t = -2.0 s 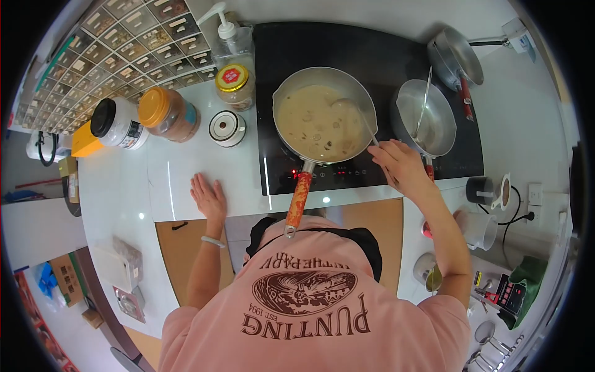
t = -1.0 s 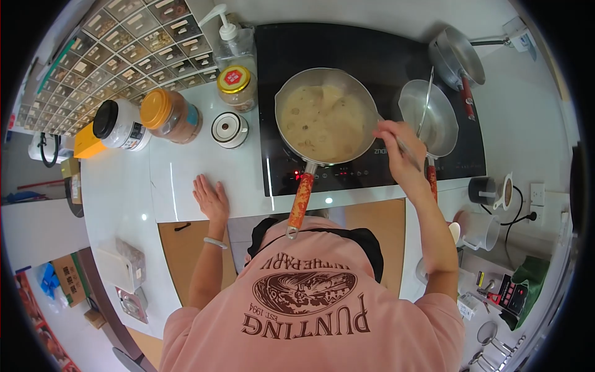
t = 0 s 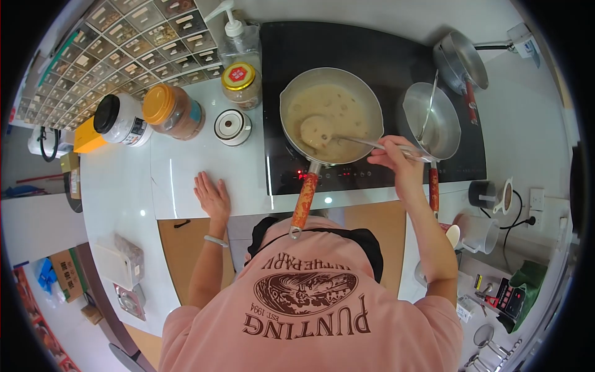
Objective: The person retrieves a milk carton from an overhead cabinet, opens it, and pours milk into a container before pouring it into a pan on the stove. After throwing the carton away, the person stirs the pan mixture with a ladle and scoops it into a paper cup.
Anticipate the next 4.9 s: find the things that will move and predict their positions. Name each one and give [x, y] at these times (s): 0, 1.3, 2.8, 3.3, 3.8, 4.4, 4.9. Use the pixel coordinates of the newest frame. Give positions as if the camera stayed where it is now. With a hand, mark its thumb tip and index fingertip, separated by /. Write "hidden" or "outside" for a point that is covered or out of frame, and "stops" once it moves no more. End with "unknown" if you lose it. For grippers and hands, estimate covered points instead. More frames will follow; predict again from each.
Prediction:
metal ladle: [355, 140] [375, 143] [339, 126] [380, 120] [358, 115] [358, 154] [375, 114]
right hand: [388, 141]/[381, 138] [396, 148]/[392, 148] [360, 128]/[355, 125] [403, 140]/[398, 135] [372, 152]/[362, 135] [385, 153]/[377, 153] [388, 133]/[387, 123]

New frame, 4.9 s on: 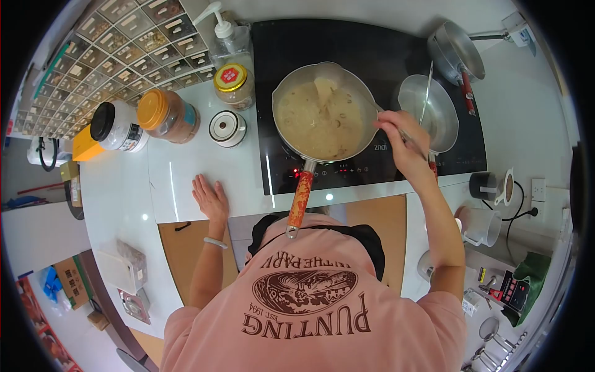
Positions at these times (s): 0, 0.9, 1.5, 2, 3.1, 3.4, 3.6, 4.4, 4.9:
metal ladle: [367, 109] [369, 144] [367, 111] [352, 117] [374, 108] [352, 116] [367, 130] [344, 125] [363, 121]
right hand: [382, 127]/[380, 118] [390, 147]/[386, 145] [383, 128]/[378, 121] [359, 144]/[352, 131] [387, 133]/[385, 125] [369, 146]/[355, 133] [376, 159]/[366, 147] [372, 131]/[365, 128] [375, 144]/[373, 135]

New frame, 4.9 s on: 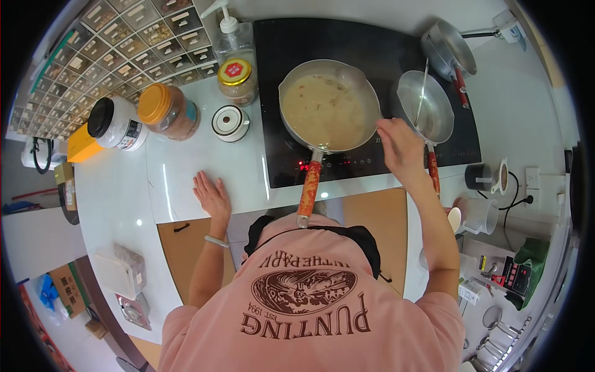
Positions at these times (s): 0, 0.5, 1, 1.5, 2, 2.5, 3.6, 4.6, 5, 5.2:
metal ladle: [371, 110] [334, 108] [370, 113] [359, 106] [379, 126] [353, 129] [338, 102] [368, 104] [367, 117] [376, 127]
right hand: [382, 132]/[381, 122] [351, 118]/[347, 114] [401, 123]/[394, 119] [376, 132]/[364, 118] [389, 150]/[387, 141] [383, 127]/[375, 126] [348, 121]/[347, 114] [379, 131]/[374, 116] [378, 148]/[369, 134] [384, 145]/[382, 136]

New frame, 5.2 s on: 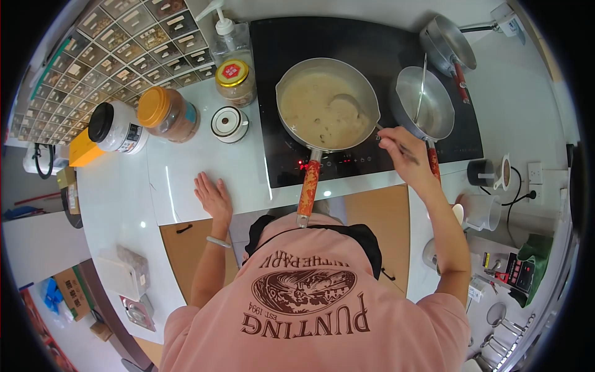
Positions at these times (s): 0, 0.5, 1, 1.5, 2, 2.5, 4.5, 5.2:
metal ladle: [375, 125] [361, 112] [357, 104] [367, 131] [367, 104] [363, 110] [377, 125] [363, 107]
right hand: [383, 142]/[381, 133] [387, 120]/[380, 116] [376, 136]/[360, 121] [388, 133]/[383, 131] [392, 116]/[384, 112] [370, 139]/[364, 125] [392, 139]/[390, 135] [386, 127]/[381, 120]

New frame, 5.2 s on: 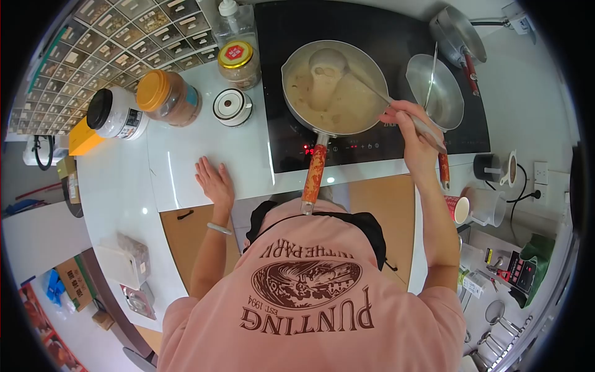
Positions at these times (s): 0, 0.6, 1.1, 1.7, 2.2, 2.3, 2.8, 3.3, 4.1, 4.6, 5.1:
metal ladle: [374, 90] [374, 120] [346, 126] [348, 136] stops
red paper cup: [456, 208] [456, 208] [456, 208] [456, 208] [456, 208] [456, 208] [456, 208] [456, 208] [464, 215] [441, 251] [375, 225]
left hand: [222, 165]/[203, 158] [222, 166]/[204, 158] [221, 167]/[201, 160] [222, 166]/[200, 160] [222, 167]/[201, 161] [222, 167]/[202, 160] [224, 165]/[205, 157] [222, 164]/[206, 158] [223, 166]/[202, 160] [415, 272]/[444, 246] [396, 277]/[376, 210]
right hand: [398, 112]/[393, 105] [382, 167]/[372, 148] [366, 164]/[354, 144] [412, 156]/[412, 148] [433, 169]/[422, 167] [433, 180]/[423, 178] [463, 222]/[448, 220] [417, 257]/[425, 255] [458, 229]/[485, 213] [435, 301]/[490, 231] [365, 293]/[400, 218]

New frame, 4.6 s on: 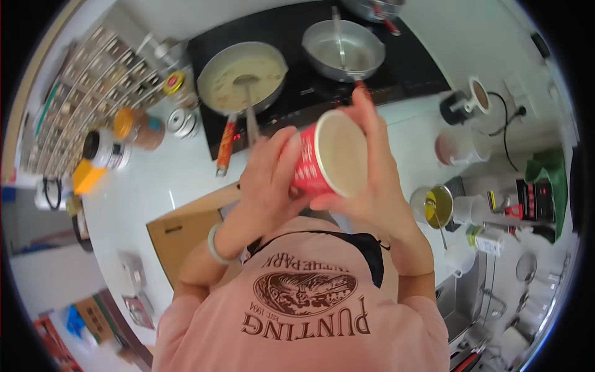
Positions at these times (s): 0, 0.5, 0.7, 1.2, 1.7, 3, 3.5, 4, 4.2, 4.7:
metal ladle: [249, 107] [249, 107] [249, 107] [249, 107] [249, 107] [249, 107] [249, 107] [249, 104] [249, 98] [254, 62]
red paper cup: [327, 156] [239, 146] [214, 138] [183, 123] [183, 121] [209, 104] [171, 113] [156, 158] [160, 161] [166, 163]
left hand: [318, 198]/[288, 131] [231, 175]/[219, 130] [195, 161]/[191, 122] [151, 139]/[161, 106] [151, 127]/[166, 105] [187, 102]/[191, 91] [165, 112]/[163, 103] [160, 152]/[151, 151] [168, 156]/[154, 155] [175, 158]/[159, 157]
right hand: [320, 211]/[362, 94] [233, 214]/[249, 132] [200, 196]/[217, 124] [162, 171]/[180, 113] [158, 163]/[178, 110] [197, 146]/[208, 88] [256, 96]/[250, 70] [270, 131]/[247, 123] [270, 122]/[250, 111] [275, 83]/[252, 73]

